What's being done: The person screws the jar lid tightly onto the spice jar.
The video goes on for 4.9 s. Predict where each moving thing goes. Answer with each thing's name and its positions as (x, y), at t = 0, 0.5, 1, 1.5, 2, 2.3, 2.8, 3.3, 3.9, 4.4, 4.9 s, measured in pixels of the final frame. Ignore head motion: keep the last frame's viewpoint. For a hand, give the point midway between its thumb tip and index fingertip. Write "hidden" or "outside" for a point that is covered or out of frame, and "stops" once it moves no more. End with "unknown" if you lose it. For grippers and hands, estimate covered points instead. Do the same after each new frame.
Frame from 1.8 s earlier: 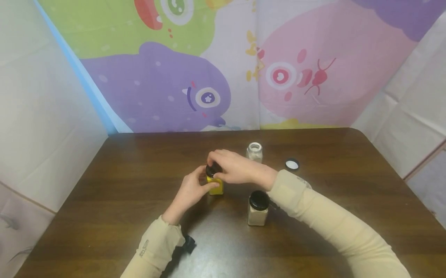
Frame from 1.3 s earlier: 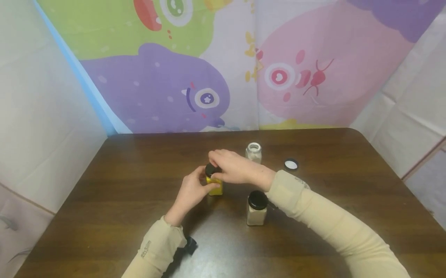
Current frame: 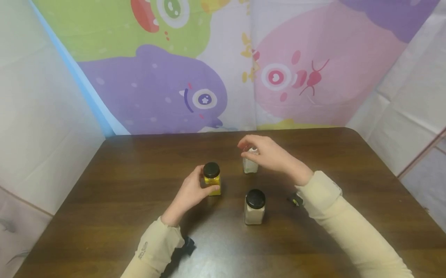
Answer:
left hand: (212, 176) (216, 166) (227, 157) (235, 155) (247, 155) (245, 155) (244, 154) (249, 152) stops
right hand: (237, 151) (251, 147) (257, 146) (265, 147) (271, 149) (274, 148) (279, 159) (279, 162) (279, 162) (277, 163) (274, 157)

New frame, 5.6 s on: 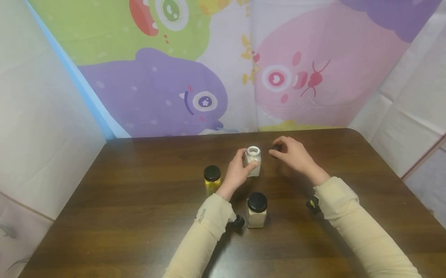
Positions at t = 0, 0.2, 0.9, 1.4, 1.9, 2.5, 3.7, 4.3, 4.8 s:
black jar lid with white lining: (277, 148) (276, 144) (264, 142) (259, 146) (256, 148) stops
right hand: (267, 147) (266, 142) (258, 141) (254, 143) (251, 145) (250, 148) (248, 151) (253, 152) (248, 151)

